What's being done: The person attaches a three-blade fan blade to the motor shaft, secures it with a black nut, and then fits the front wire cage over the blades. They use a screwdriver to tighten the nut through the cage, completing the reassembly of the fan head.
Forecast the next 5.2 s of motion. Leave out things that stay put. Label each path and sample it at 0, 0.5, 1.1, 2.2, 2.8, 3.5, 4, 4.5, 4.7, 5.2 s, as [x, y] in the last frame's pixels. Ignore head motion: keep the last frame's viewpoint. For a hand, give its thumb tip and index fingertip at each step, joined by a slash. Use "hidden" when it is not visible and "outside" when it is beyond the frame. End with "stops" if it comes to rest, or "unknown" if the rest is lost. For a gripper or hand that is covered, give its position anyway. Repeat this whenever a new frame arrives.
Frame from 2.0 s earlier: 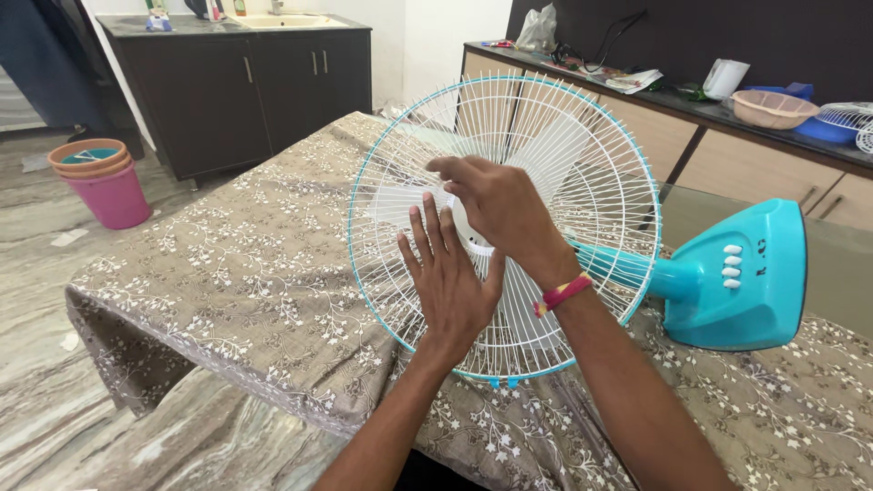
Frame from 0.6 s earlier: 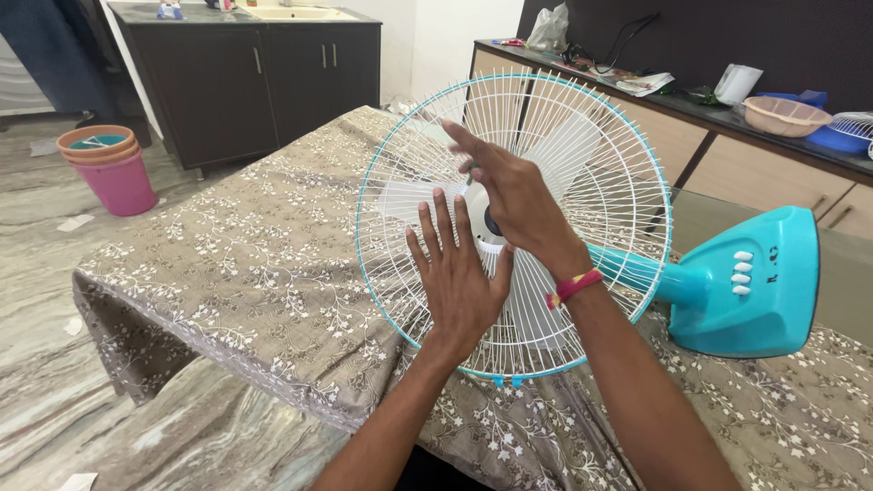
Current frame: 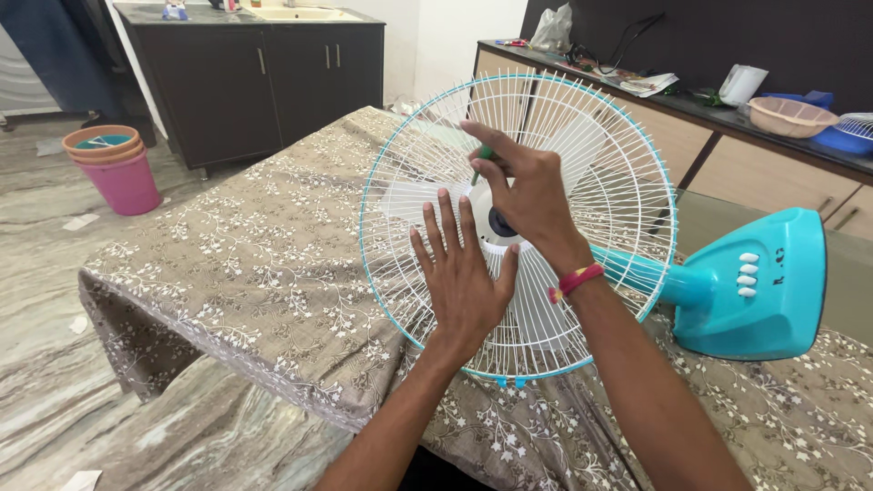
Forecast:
green-handled screwdriver: [480, 161] [474, 164] [476, 166] [482, 181] [477, 198] [474, 209] [472, 217] [475, 232] stops
left hand: [514, 245]/[459, 198] [514, 249]/[459, 200] [510, 248]/[466, 213] [511, 252]/[457, 212] [509, 265]/[462, 217] [506, 271]/[458, 218] [503, 276]/[461, 221] [507, 276]/[475, 228] stops
right hand: [471, 162]/[465, 119] [472, 173]/[462, 121] [476, 173]/[459, 123] [476, 177]/[480, 146] [472, 195]/[472, 176] [465, 217]/[446, 192] [468, 220]/[467, 204] [456, 231]/[465, 217] stops

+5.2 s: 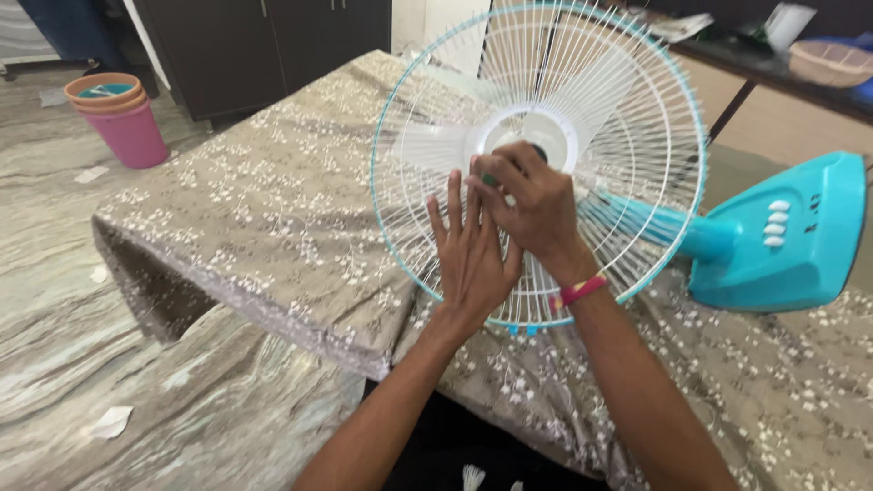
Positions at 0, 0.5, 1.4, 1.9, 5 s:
green-handled screwdriver: [490, 180] [490, 181] [477, 184] [461, 195] hidden
left hand: [519, 232]/[489, 178] [518, 230]/[478, 174] [505, 234]/[469, 183] [493, 242]/[456, 194] [493, 240]/[462, 194]
right hand: [471, 179]/[478, 162] [473, 180]/[479, 157] [458, 184]/[470, 173] [447, 196]/[454, 184] [471, 195]/[463, 192]

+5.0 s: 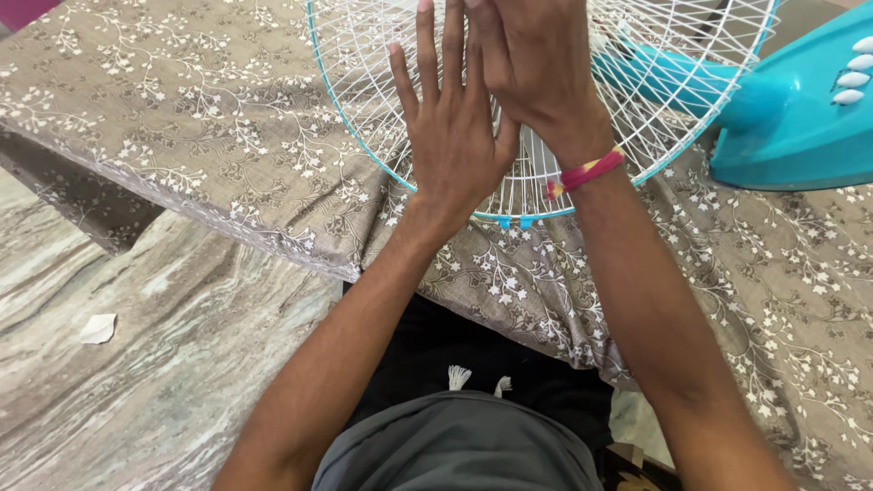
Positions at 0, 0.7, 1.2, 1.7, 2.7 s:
right hand: [489, 4]/outside outside outside outside outside

